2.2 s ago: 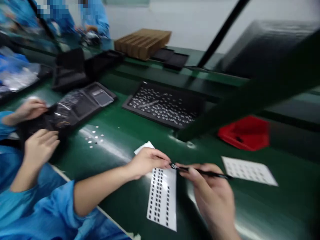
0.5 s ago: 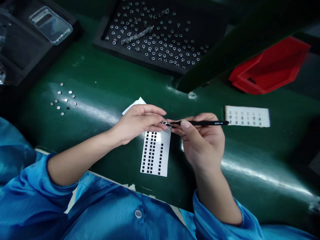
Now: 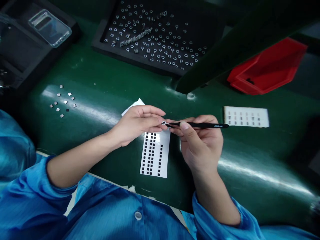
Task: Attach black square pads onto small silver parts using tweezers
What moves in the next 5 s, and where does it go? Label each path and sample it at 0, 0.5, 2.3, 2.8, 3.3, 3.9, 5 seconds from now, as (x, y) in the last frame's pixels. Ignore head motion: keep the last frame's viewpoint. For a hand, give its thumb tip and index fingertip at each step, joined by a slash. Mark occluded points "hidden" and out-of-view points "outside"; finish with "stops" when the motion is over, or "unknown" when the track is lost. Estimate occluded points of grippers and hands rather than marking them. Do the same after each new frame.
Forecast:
black tweezers: (198, 125) (213, 118) (203, 105) (200, 152) (189, 150) (196, 152) (213, 147)
black square pad: hidden hidden hidden hidden hidden (164, 146) (169, 139)
left hand: (163, 119)/(164, 115) (165, 116)/(149, 115) outside (153, 169)/(161, 153) (155, 168)/(163, 148) (153, 172)/(155, 154) (152, 129)/(146, 122)
right hand: (181, 122)/(194, 121) (201, 113)/(209, 114) (193, 102)/(192, 105) (185, 146)/(188, 145) (175, 147)/(180, 145) (180, 151)/(193, 143) (198, 146)/(214, 139)

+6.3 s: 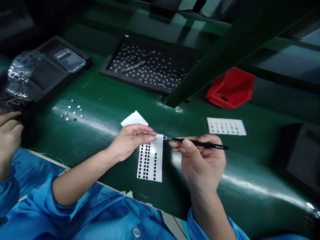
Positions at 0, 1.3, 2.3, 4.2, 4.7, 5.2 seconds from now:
black tweezers: (198, 143) (182, 141) (181, 142) (190, 131) stops
black square pad: (165, 137) (154, 141) (153, 140) hidden hidden hidden
left hand: (157, 138)/(153, 132) (156, 133)/(155, 137) (153, 131)/(155, 136) unknown
right hand: (184, 140)/(199, 139) (169, 140)/(182, 138) (168, 140)/(181, 139) (184, 126)/(185, 128) (182, 125)/(182, 128) (183, 123)/(185, 127)

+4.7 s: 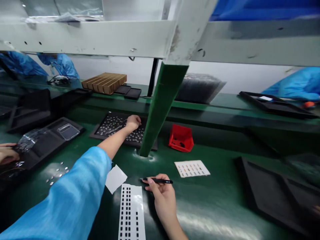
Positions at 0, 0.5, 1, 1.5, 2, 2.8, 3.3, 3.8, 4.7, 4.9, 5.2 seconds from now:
black tweezers: (157, 181) (158, 180) (161, 212) (158, 213) (159, 212) (144, 199) (149, 207) (154, 201) (150, 196) stops
black square pad: hidden hidden hidden hidden (138, 213) (124, 202) (123, 207) (128, 199) (128, 195) stops
left hand: (144, 116)/(141, 115) (141, 113)/(140, 116) outside/(132, 222) outside/(140, 219) outside/(132, 235) (64, 188)/(65, 191) (93, 217)/(88, 216) (125, 191)/(122, 187) (128, 195)/(126, 192) stops
right hand: (150, 177)/(155, 179) (150, 175)/(157, 177) (147, 209)/(156, 209) (145, 211)/(155, 209) (147, 211)/(160, 206) (129, 201)/(142, 195) (136, 208)/(147, 204) (140, 198)/(153, 198) (138, 194)/(149, 193) stops

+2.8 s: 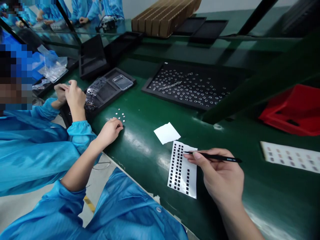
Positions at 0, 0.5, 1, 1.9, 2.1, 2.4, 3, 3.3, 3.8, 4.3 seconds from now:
black tweezers: (213, 157) (230, 166) (241, 162) (226, 157) (225, 156) (223, 156) (217, 154) (214, 153) (214, 153) (211, 153)
black square pad: (182, 151) (186, 154) (194, 150) (188, 148) (188, 148) (188, 147) (185, 147) (183, 147) (183, 147) hidden
left hand: (121, 126)/(123, 129) (158, 150)/(158, 148) (187, 143)/(182, 139) (188, 147)/(185, 145) (189, 147)/(185, 145) (190, 148)/(186, 147) (181, 142)/(183, 141) (181, 142)/(183, 142) (180, 142)/(183, 143) (187, 148)/(182, 145)
right hand: (194, 152)/(207, 153) (207, 160)/(224, 162) (218, 154)/(235, 159) (206, 150)/(223, 154) (205, 150)/(221, 154) (204, 150)/(221, 153) (201, 150)/(215, 151) (199, 149)/(212, 151) (198, 149)/(212, 151) (196, 150)/(209, 152)

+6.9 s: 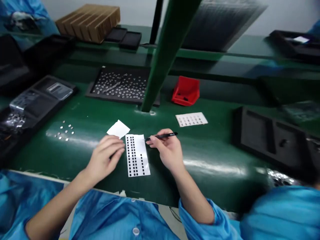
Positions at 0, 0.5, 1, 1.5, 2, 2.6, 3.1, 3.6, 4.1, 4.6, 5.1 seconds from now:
black tweezers: (162, 136) (159, 152) (162, 153) (143, 137) (145, 137) (155, 133) (159, 131) (157, 130) (158, 131) (154, 132) (152, 132)
black square pad: hidden hidden (144, 157) (124, 144) (126, 144) (133, 138) (137, 133) (136, 133) (137, 133) (135, 134) (134, 135)
left hand: (124, 149)/(127, 145) (145, 182)/(145, 159) (141, 181)/(141, 162) (69, 141)/(72, 142) (72, 139)/(74, 141) (117, 126)/(117, 124) (132, 132)/(131, 131) (134, 134)/(134, 132) stops
right hand: (150, 136)/(157, 135) (148, 152)/(158, 151) (151, 154)/(161, 151) (130, 139)/(141, 135) (133, 140)/(143, 137) (141, 135)/(151, 132) (148, 130)/(159, 130) (147, 131)/(157, 129) (149, 132)/(157, 129) (145, 132)/(153, 130) (143, 132)/(152, 130)

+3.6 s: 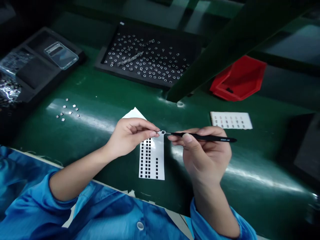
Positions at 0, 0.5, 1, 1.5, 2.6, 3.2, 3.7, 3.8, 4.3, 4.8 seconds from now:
black tweezers: (202, 137) (203, 138) (190, 135) (187, 135) (191, 135) (196, 120) (197, 118) (196, 119) (188, 158) (183, 162)
black square pad: (163, 133) (164, 133) (157, 131) (155, 132) hidden hidden hidden hidden hidden hidden
left hand: (160, 134)/(159, 131) (159, 135)/(160, 132) (155, 130)/(156, 127) (154, 130)/(156, 128) (158, 132)/(146, 132) (169, 42)/(165, 43) (162, 35)/(167, 36) (156, 29)/(163, 28) (149, 180)/(154, 164) (153, 187)/(160, 164)
right hand: (184, 135)/(199, 134) (184, 135)/(200, 134) (174, 132)/(187, 131) (172, 133)/(185, 131) (176, 131)/(188, 131) (187, 114)/(190, 117) (187, 113)/(191, 117) (187, 112)/(192, 116) (174, 155)/(180, 153) (169, 160)/(177, 158)

